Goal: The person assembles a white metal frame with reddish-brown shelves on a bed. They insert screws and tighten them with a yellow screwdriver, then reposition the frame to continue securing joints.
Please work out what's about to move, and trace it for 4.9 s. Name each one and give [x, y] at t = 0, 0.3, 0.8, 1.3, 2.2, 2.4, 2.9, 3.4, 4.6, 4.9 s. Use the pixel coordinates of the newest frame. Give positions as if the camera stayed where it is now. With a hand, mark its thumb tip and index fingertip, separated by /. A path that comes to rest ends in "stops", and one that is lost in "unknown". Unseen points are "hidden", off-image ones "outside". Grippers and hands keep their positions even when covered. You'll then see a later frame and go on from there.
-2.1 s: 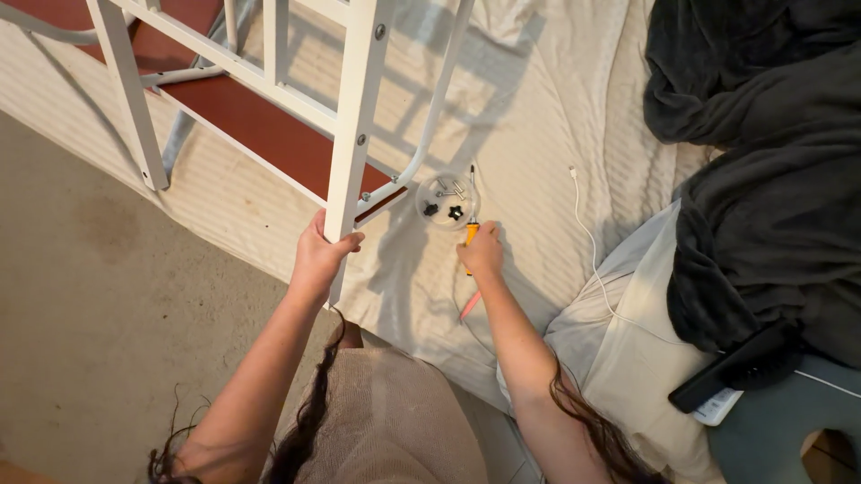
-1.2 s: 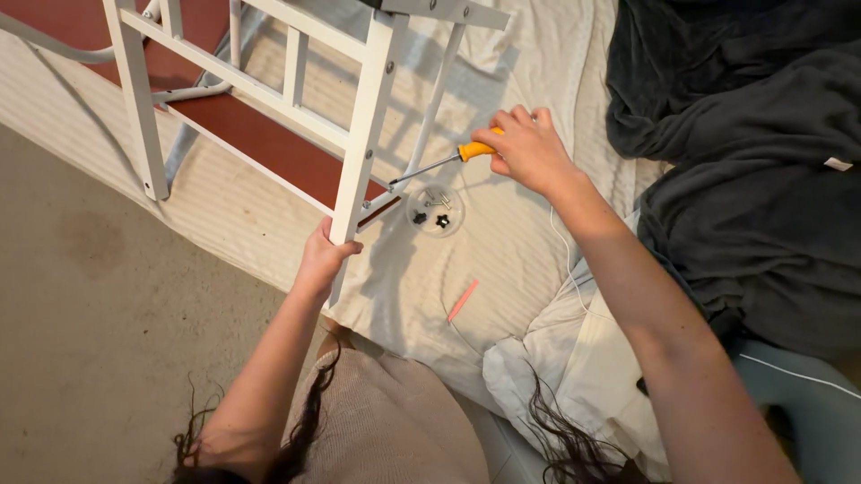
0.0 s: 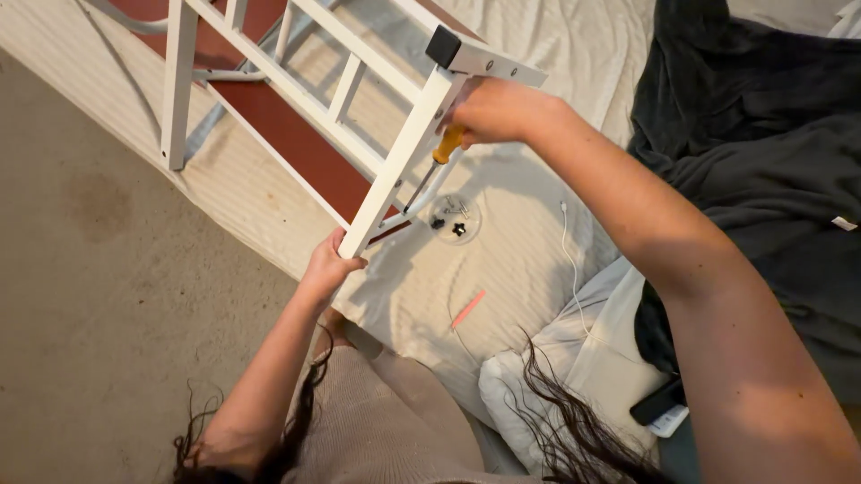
yellow screwdriver: [443, 153] [455, 160] [439, 134] [435, 132] [447, 139] [442, 139] [441, 139] [439, 140] [434, 133] [434, 132]
left hand: [365, 265]/[362, 232] [362, 263]/[360, 229] [362, 257]/[363, 225] [361, 258]/[360, 224] [350, 217]/[354, 229] stops
right hand: [471, 146]/[452, 134] [476, 143]/[466, 114] [447, 98]/[468, 56] [454, 80]/[468, 49] [479, 92]/[479, 58] [459, 87]/[477, 65] [467, 86]/[469, 58] [462, 90]/[466, 73] [448, 89]/[466, 47] [446, 80]/[470, 37]

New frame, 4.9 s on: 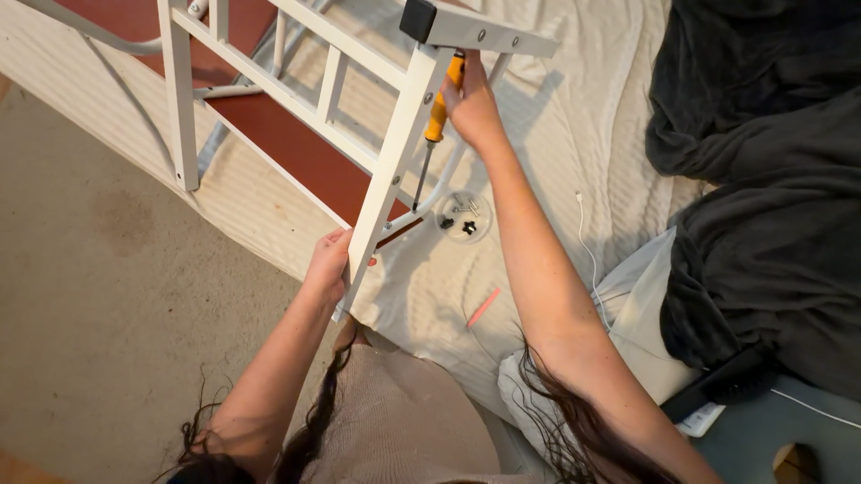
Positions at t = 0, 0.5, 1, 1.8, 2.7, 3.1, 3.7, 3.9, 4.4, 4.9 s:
yellow screwdriver: [435, 132] [438, 125] [442, 125] [445, 131] [445, 128] [450, 128] [446, 127] [453, 130] [455, 130] [443, 126]
right hand: [442, 77]/[464, 31] [456, 69]/[453, 40] [461, 71]/[460, 51] [449, 67]/[471, 43] [468, 61]/[452, 49] [478, 54]/[465, 37] [471, 54]/[458, 45] [468, 49]/[489, 59] [478, 48]/[490, 61] [467, 48]/[450, 45]

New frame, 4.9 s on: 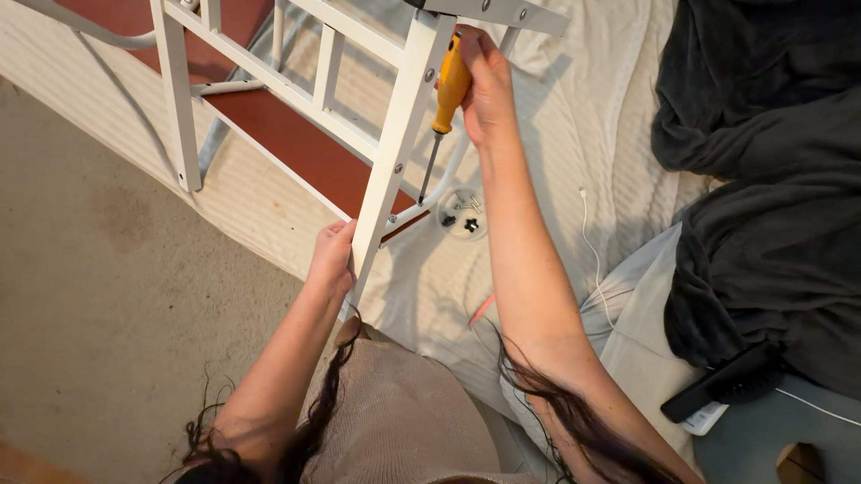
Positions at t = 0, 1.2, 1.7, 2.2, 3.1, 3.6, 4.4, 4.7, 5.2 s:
left hand: [361, 219]/[364, 229] [364, 217]/[368, 226] [364, 216]/[370, 223] [368, 213]/[382, 220] [363, 210]/[377, 217] [363, 212]/[374, 219] stops
right hand: [469, 34]/[451, 31] [476, 37]/[489, 50] [462, 41]/[499, 15] [476, 40]/[471, 45] [459, 39]/[466, 31] [459, 57]/[469, 24] [458, 60]/[484, 39] [474, 54]/[475, 38] [468, 62]/[480, 61]

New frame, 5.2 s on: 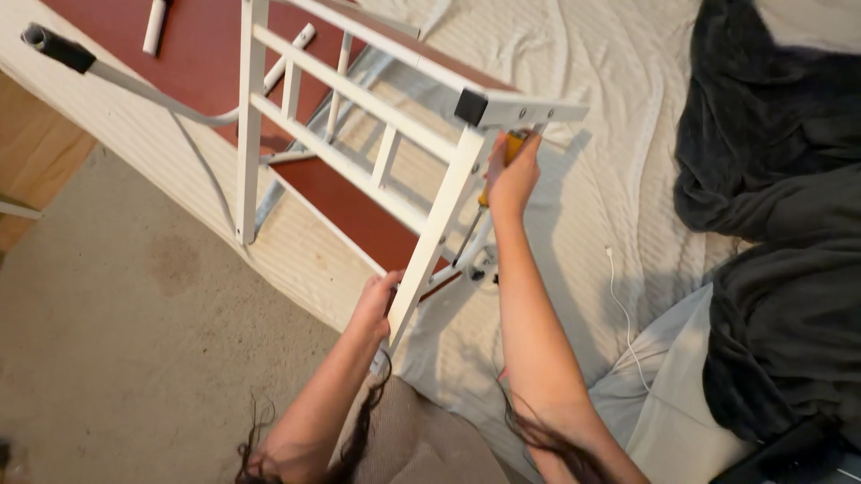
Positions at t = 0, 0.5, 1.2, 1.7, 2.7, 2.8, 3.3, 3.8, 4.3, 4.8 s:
right hand: [499, 143]/[509, 140] [499, 146]/[528, 134] [506, 150]/[534, 136] [506, 157]/[534, 142] [485, 160]/[494, 126] [485, 159]/[499, 125] [504, 175]/[512, 138] [485, 159]/[508, 129] [496, 153]/[515, 146] [498, 136]/[498, 137]

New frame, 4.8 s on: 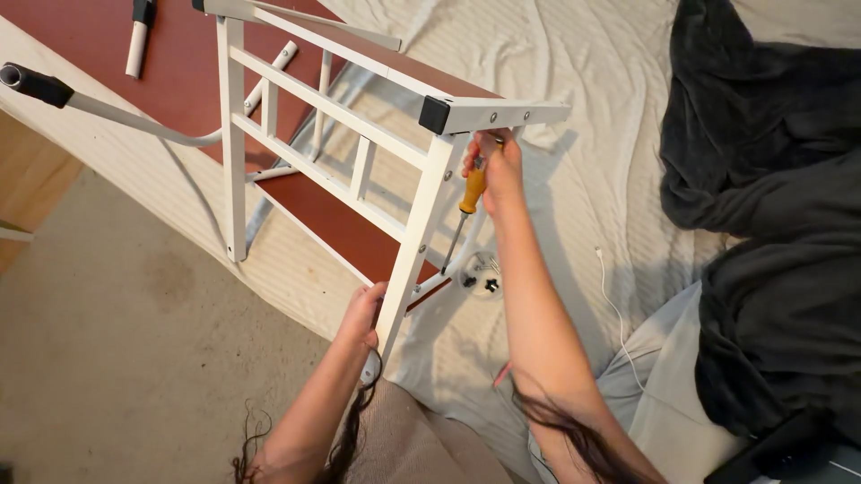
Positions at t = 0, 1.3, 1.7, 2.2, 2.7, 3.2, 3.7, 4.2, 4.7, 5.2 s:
yellow screwdriver: [470, 203] [476, 198] [479, 201] [481, 209] [487, 205] [493, 190] [470, 218] [460, 209] [447, 206] [442, 207]
right hand: [482, 130]/[482, 131] [497, 116]/[491, 131] [499, 120]/[496, 134] [487, 156]/[504, 144] [497, 155]/[516, 140] [517, 137]/[531, 135] [509, 156]/[504, 165] [499, 151]/[487, 143] [447, 156]/[478, 108] [450, 154]/[464, 115]

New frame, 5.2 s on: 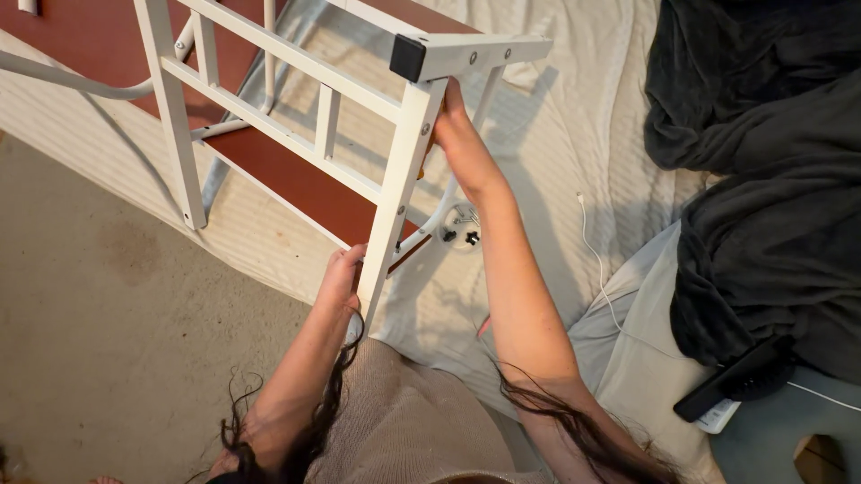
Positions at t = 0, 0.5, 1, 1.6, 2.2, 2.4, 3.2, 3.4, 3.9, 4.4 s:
yellow screwdriver: [422, 168] [430, 164] [432, 169] [426, 172] [427, 172] [426, 178] [439, 176] [428, 175] [426, 171] hidden
right hand: [430, 109]/[443, 64] [449, 114]/[454, 81] [446, 108]/[471, 90] [434, 119]/[439, 83] [445, 114]/[457, 75] [442, 125]/[445, 84] [453, 106]/[462, 84] [449, 117]/[452, 91] [445, 103]/[456, 83] [437, 106]/[443, 69]

